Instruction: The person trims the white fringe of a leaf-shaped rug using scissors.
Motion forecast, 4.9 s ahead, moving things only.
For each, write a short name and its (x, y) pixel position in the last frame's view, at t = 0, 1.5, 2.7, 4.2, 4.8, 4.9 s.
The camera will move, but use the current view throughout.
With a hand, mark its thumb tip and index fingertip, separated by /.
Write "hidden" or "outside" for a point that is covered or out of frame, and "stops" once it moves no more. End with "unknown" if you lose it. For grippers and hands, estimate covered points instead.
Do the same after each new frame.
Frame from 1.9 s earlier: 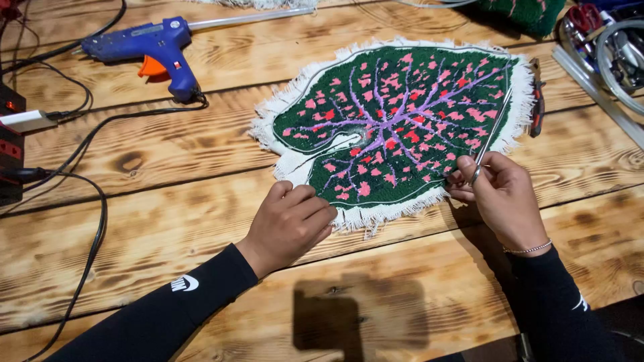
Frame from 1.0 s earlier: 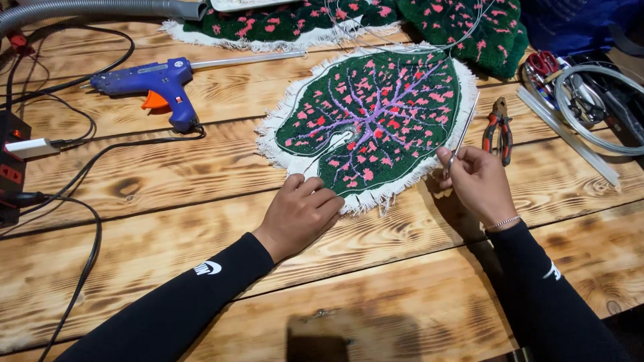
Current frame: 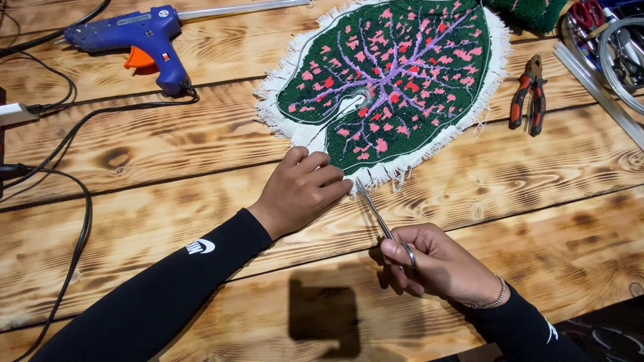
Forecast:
silver metal scissors: (385, 228) (382, 228) (383, 223) (382, 225) (396, 220) (433, 190)
left hand: (341, 192)/(347, 184) (342, 190)/(345, 182) (340, 188)/(339, 182) (327, 195)/(326, 187) (330, 196)/(332, 189) (335, 201)/(337, 195)
right hand: (386, 243)/(389, 269) (380, 245)/(393, 270) (384, 241)/(399, 266) (379, 251)/(385, 276) (390, 246)/(386, 260) (415, 215)/(411, 225)

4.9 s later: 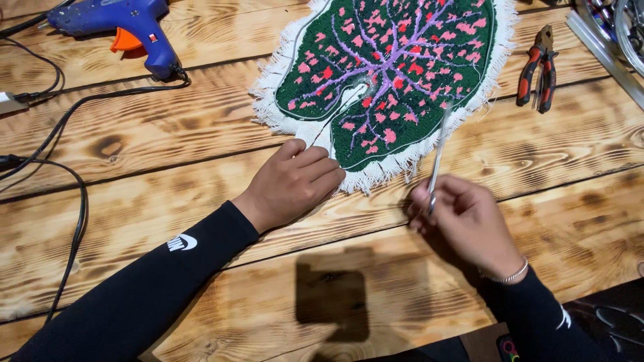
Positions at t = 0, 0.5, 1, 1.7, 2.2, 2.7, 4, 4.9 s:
green leaf-shaped rug with purple veins and white fringe: (388, 66) (379, 75) (341, 46) (327, 60) (331, 62) stops
silver metal scissors: (436, 169) (500, 77) (447, 16) (399, 204) (391, 231) (390, 231) (378, 232) (378, 231)
left hand: (333, 183)/(336, 176) (330, 202)/(330, 197) (337, 198)/(338, 196) (336, 196)/(343, 191) (341, 193)/(343, 189) stops
right hand: (417, 196)/(412, 206) (464, 101)/(464, 99) (427, 46)/(423, 46) (403, 222)/(412, 245) (401, 251)/(415, 276) (400, 252)/(414, 278) (382, 253)/(390, 278) (380, 252)/(388, 276)

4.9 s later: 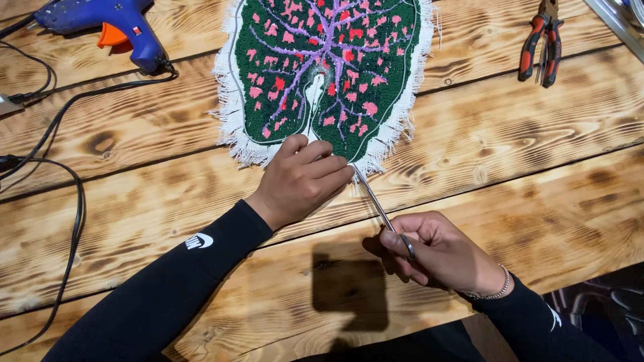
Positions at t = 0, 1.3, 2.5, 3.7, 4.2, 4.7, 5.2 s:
left hand: (346, 180)/(350, 170) (346, 182)/(349, 171) (346, 177)/(343, 171) (337, 178)/(331, 173) (322, 175)/(318, 168) (323, 176)/(325, 166) (312, 163)/(315, 151)

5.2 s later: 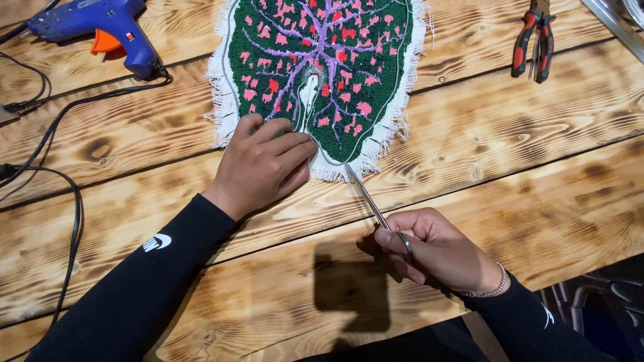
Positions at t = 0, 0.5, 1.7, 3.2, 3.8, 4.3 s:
green leaf-shaped rug with purple veins and white fringe: (321, 42) (323, 45) (336, 56) stops
silver metal scissors: (378, 214) (380, 218) (408, 235) (414, 232) (409, 232) (404, 227)
left hand: (307, 162)/(310, 149) (297, 154)/(309, 140) (351, 175)/(353, 164) (354, 176)/(368, 161) stops
right hand: (380, 234)/(389, 257) (384, 236)/(391, 260) (409, 255)/(415, 282) (419, 254)/(428, 284) (410, 251)/(414, 281) (399, 248)/(400, 275)

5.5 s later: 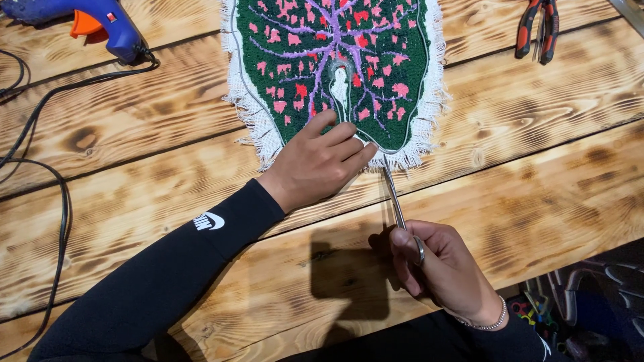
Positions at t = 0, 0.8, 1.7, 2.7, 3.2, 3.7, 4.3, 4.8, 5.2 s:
green leaf-shaped rug with purple veins and white fringe: (336, 35) (335, 36) (333, 37) (340, 38) (334, 32) (298, 21) (300, 30) (308, 28) (307, 30)
silver metal scissors: (399, 213) (395, 209) (401, 212) (411, 209) (477, 82) (422, 13) (449, 66) (435, 191) (434, 189)
left hand: (357, 162)/(371, 144) (357, 159)/(371, 143) (355, 161)/(367, 148) (354, 154)/(358, 146) (355, 158)/(354, 158) (367, 149)/(364, 154) (371, 150)/(376, 138) (377, 150)/(375, 148) (377, 148)/(378, 142)
right hand: (399, 231)/(401, 265) (392, 222)/(390, 252) (404, 232)/(400, 260) (407, 225)/(401, 256) (456, 109)/(455, 121) (406, 55)/(419, 53) (433, 101)/(448, 90) (439, 210)/(447, 240) (437, 210)/(447, 239)

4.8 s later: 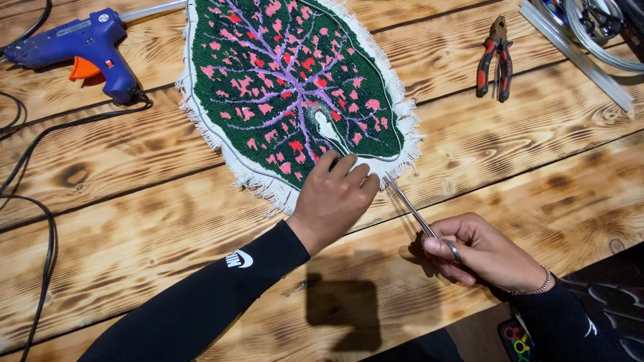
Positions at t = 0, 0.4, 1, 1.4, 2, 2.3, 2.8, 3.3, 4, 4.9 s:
silver metal scissors: (421, 221) (419, 220) (413, 213) (410, 210) (411, 210) (413, 212) (410, 212) (411, 210) (410, 208) (409, 204)
left hand: (364, 187)/(362, 185) (364, 185)/(365, 180) (365, 186)/(374, 173) stops
right hand: (426, 240)/(436, 268) (424, 240)/(436, 267) (416, 230)/(429, 255) (414, 230)/(424, 253) (415, 230)/(425, 252) (416, 228)/(426, 248) (413, 234)/(427, 252) (412, 225)/(432, 246) (412, 226)/(428, 247) (410, 222)/(431, 242)

